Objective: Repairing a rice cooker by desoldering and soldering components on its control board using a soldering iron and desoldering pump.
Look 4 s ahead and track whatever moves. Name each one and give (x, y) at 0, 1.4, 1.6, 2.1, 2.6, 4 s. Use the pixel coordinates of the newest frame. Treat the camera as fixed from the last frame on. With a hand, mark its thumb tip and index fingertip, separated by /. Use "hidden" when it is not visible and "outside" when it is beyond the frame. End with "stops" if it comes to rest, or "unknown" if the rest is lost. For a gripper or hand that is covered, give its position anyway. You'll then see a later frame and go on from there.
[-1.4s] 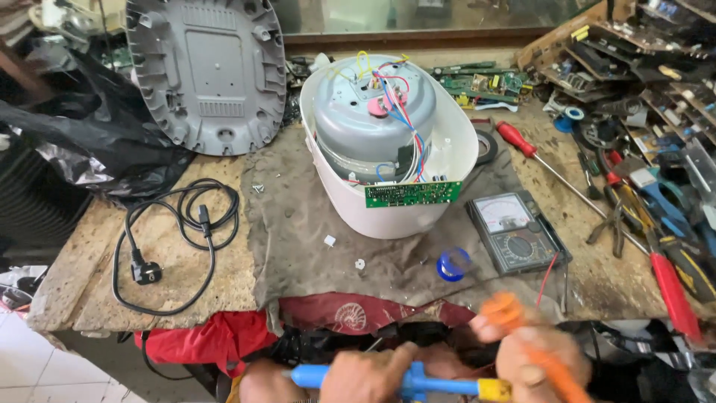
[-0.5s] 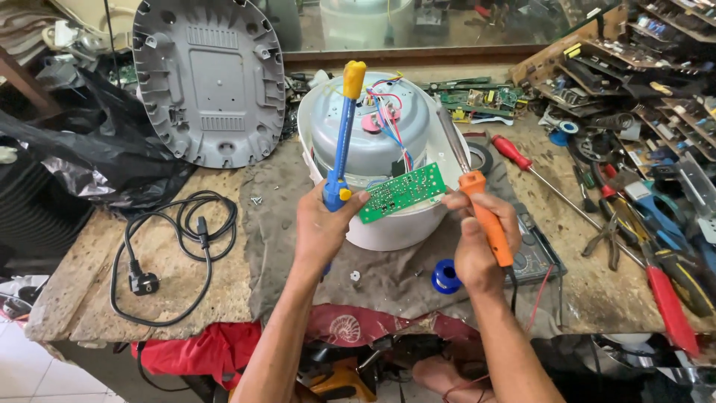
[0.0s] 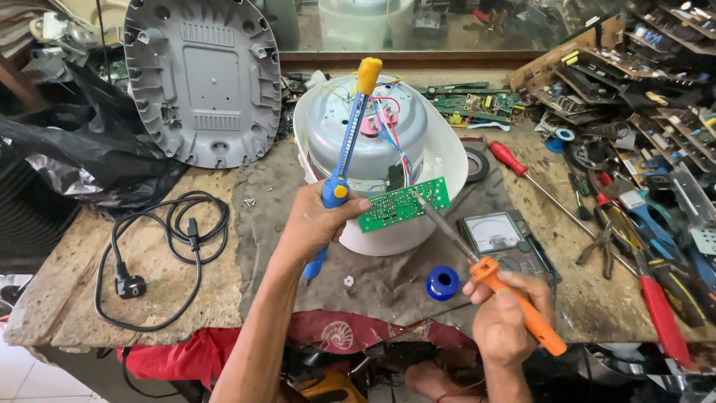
blue and yellow desoldering pump: (337, 188) (342, 183) (341, 183) (341, 183) (319, 106) (335, 122)
orange-handled soldering iron: (488, 273) (468, 271) (469, 271) (466, 268) (463, 268) (492, 280)
left hand: (369, 201)/(352, 211) (373, 202)/(359, 209) (373, 200)/(358, 207) (373, 197)/(359, 205) (335, 137)/(331, 58) (357, 144)/(357, 81)
right hand: (501, 294)/(503, 278) (477, 295)/(480, 277) (477, 293)/(480, 277) (477, 291)/(479, 275) (474, 290)/(475, 275) (506, 310)/(509, 289)

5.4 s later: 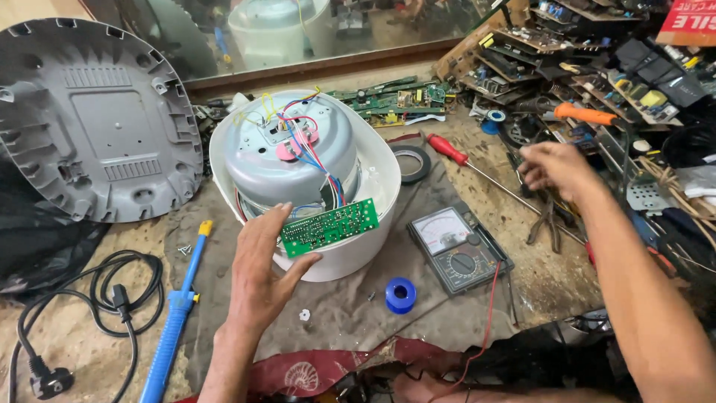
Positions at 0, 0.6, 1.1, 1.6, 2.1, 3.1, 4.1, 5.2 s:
green control circuit board: (330, 228) (333, 246) (339, 237) (337, 238) (333, 237) (328, 246) (328, 242) (317, 249)
small black-handled brush: hidden hidden hidden (493, 216) (297, 370) (329, 219) (395, 215) (338, 214)
left hand: (318, 254)/(287, 209) (305, 275)/(292, 246) (316, 273)/(297, 228) (314, 279)/(300, 236) (310, 283)/(296, 236) stops
right hand: (527, 155)/(524, 155) (525, 183)/(529, 175) (517, 183)/(521, 171) (481, 211)/(484, 204) (302, 351)/(299, 355) (324, 236)/(334, 229) (352, 219)/(347, 228) (330, 233)/(329, 228)

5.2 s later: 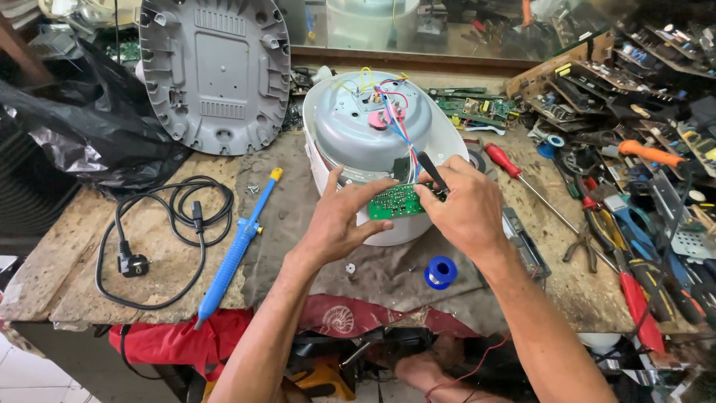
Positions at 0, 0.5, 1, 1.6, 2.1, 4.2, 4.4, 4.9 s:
small black-handled brush: (432, 174) (430, 173) (434, 174) (442, 219) (581, 225) (560, 205) stops
left hand: (395, 230)/(393, 182) (394, 230)/(393, 181) (393, 229)/(392, 182) (392, 228)/(392, 182) (392, 226)/(392, 181) outside outside (408, 272)/(399, 266)
right hand: (420, 189)/(421, 184) (416, 184)/(420, 185) (421, 170)/(424, 189) (412, 202)/(411, 190) (561, 226)/(585, 219) outside (411, 374)/(411, 386) (407, 374)/(409, 385)

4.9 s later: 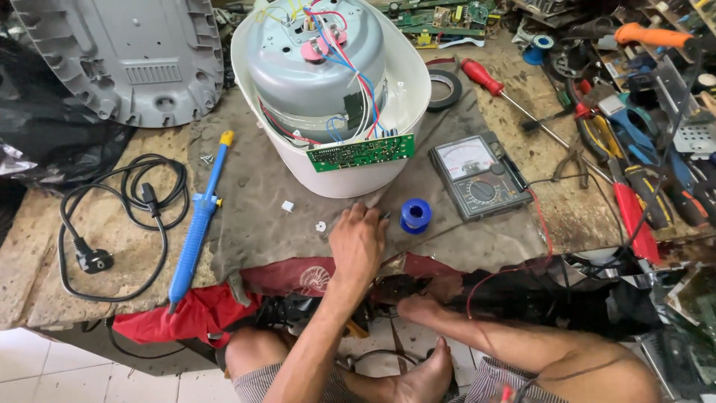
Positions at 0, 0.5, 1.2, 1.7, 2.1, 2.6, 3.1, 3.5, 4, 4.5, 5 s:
tiny black electronic component: (385, 217) (382, 250) (380, 274) (388, 275) stops
red multimeter probe: (507, 394) (526, 380) (414, 335) (444, 301) (441, 298) (436, 294) (439, 293) (448, 289) stops
black multimeter probe: hidden hidden (416, 367) (431, 321) (431, 321) (429, 316) (432, 316) (444, 309) stops
left hand: (384, 219)/(375, 215) (382, 255)/(374, 247) (379, 278)/(380, 271) (387, 279)/(388, 272) (387, 281)/(386, 274) (387, 282)/(385, 275) (388, 283)/(384, 276) (383, 275)/(389, 272) (386, 276)/(395, 277) stops
right hand: (408, 313)/(412, 322) (393, 326)/(390, 320) (389, 349)/(380, 334) (408, 304)/(410, 288) (406, 303)/(406, 288) (405, 298)/(402, 285) (408, 298)/(403, 283) (420, 298)/(417, 283) stops

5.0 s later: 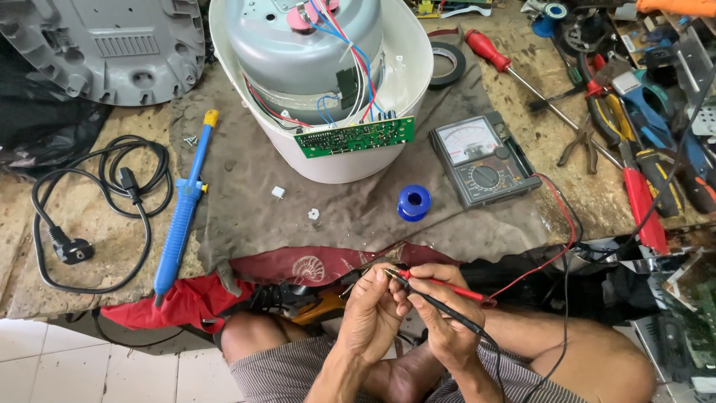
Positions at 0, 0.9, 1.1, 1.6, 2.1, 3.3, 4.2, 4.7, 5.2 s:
left hand: (385, 271)/(392, 275) (384, 275)/(382, 270) (385, 275)/(381, 270) (385, 275)/(381, 270) (385, 275)/(381, 271) (380, 270)/(385, 269) (381, 272)/(385, 272) (382, 275)/(377, 267) (382, 276)/(377, 271)

